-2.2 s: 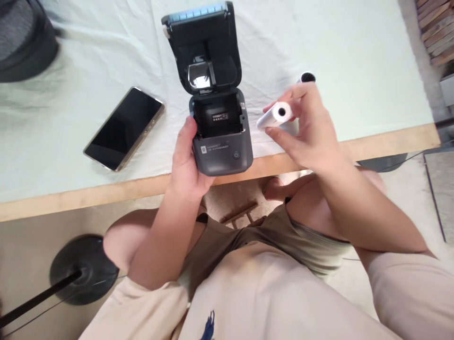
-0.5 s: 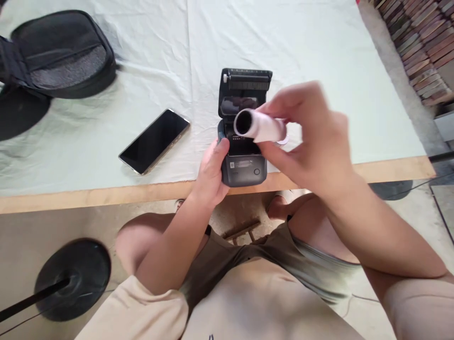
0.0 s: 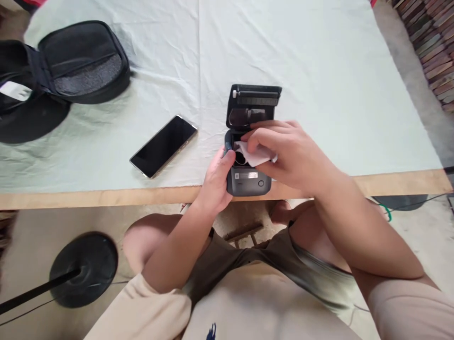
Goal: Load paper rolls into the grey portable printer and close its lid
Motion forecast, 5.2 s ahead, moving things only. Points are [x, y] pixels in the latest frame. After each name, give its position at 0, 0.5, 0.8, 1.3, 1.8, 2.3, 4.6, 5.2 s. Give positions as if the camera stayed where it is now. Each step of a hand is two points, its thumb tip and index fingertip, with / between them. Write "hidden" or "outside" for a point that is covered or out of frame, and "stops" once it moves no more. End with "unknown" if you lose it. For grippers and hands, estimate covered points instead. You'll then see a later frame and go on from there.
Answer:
grey portable printer: [248, 162] [250, 167] [253, 167] [249, 158] [251, 160] [247, 162] [248, 157] [254, 137]
white paper roll with wide black core: [253, 153] [255, 154] [252, 154] [249, 159] [250, 179] [242, 182] [328, 129] [306, 146]
left hand: [232, 143]/[239, 149] [233, 144]/[242, 147] [239, 145]/[243, 148] [250, 160]/[244, 152] [244, 167]/[237, 142] [220, 152]/[230, 154] [229, 142]/[249, 140] [232, 127]/[249, 131]
right hand: [258, 155]/[250, 156] [265, 152]/[254, 152] [263, 152]/[253, 153] [279, 132]/[268, 143] [257, 159]/[249, 139] [254, 166]/[250, 146] [306, 152]/[324, 132] [294, 159]/[301, 138]

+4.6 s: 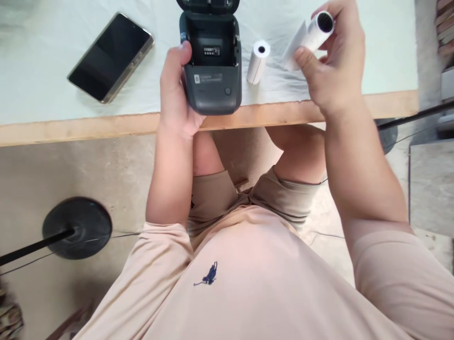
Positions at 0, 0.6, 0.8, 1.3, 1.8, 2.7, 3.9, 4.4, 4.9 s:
grey portable printer: [211, 64] [209, 14] [208, 49] [204, 45] [204, 51] [204, 48] [205, 58] [205, 50] [204, 48]
white paper roll with narrow core: [258, 61] [258, 61] [254, 66] [279, 8] [215, 43] [208, 45] [217, 52] [206, 47] hidden
white paper roll with wide black core: [309, 40] [283, 61] [283, 56] stops
left hand: [185, 40]/[204, 24] outside [186, 26]/[199, 27] [189, 24]/[198, 24] [192, 31]/[197, 31] [201, 45]/[181, 25] [176, 21]/[184, 17] [208, 49]/[188, 29] unknown
right hand: [280, 62]/[302, 34] [266, 69]/[273, 33] [250, 78]/[247, 49] [257, 42]/outside [217, 39]/[213, 49] unknown

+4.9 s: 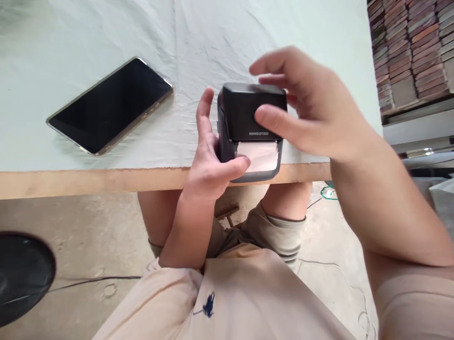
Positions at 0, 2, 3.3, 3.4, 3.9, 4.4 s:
white paper roll with narrow core: hidden [421, 68] [321, 129] stops
white paper roll with wide black core: [303, 129] [303, 129] [282, 111] [269, 125] [254, 135] [259, 160]
right hand: [257, 113]/[246, 82] [448, 50]/[382, 36] [267, 144]/[271, 112] [263, 134]/[258, 126] [267, 151]/[261, 154] [294, 84]/[292, 51]

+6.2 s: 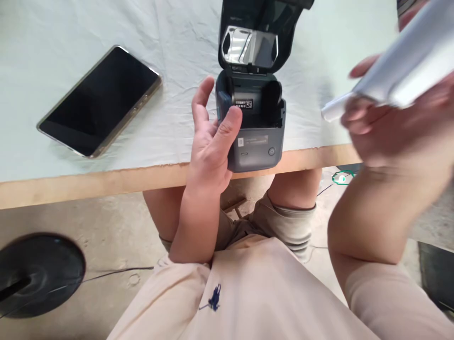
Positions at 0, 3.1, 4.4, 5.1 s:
grey portable printer: [250, 118] [277, 130] [260, 131] [240, 122]
white paper roll with narrow core: [336, 108] hidden [262, 147] [244, 129]

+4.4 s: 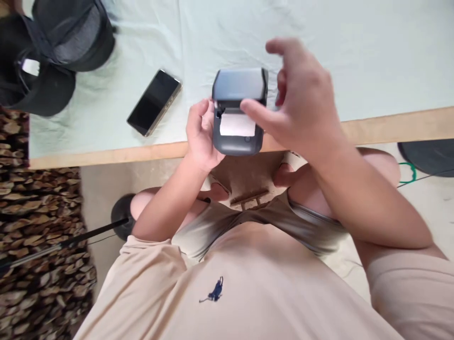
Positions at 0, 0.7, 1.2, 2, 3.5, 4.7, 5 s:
grey portable printer: [240, 111] [211, 104] [203, 100] [210, 100] [216, 108] [218, 110] [215, 106]
white paper roll with narrow core: [237, 124] [210, 103] outside [295, 42] stops
white paper roll with wide black core: hidden hidden [277, 77] [281, 78] [208, 107] [212, 130] [209, 126]
left hand: [197, 85]/[224, 81] [196, 94]/[194, 79] [185, 87]/[190, 81] [190, 86]/[192, 74] [213, 118]/[198, 77] [197, 97]/[199, 108] [194, 93]/[199, 102]
right hand: [238, 105]/[253, 55] [222, 104]/[215, 91] outside [268, 96]/[276, 74] [199, 12]/outside unknown

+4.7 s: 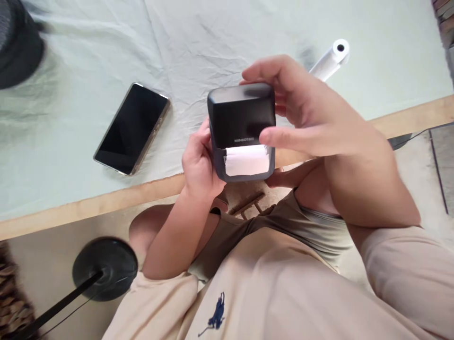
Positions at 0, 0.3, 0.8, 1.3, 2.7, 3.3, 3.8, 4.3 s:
grey portable printer: [242, 132] [239, 129] [253, 133] [248, 130] stops
white paper roll with narrow core: [331, 59] [331, 59] [331, 59] [331, 59] hidden [248, 129] [251, 127] [251, 137]
white paper roll with wide black core: [246, 160] [243, 155] [259, 130] [396, 48] hidden [287, 86] stops
left hand: [212, 119]/[218, 133] [210, 117]/[219, 126] [240, 119]/[242, 111] [225, 111]/[236, 114] [233, 112]/[239, 109] [244, 121]/[239, 117] [229, 110]/[238, 111] [256, 137]/[237, 116]

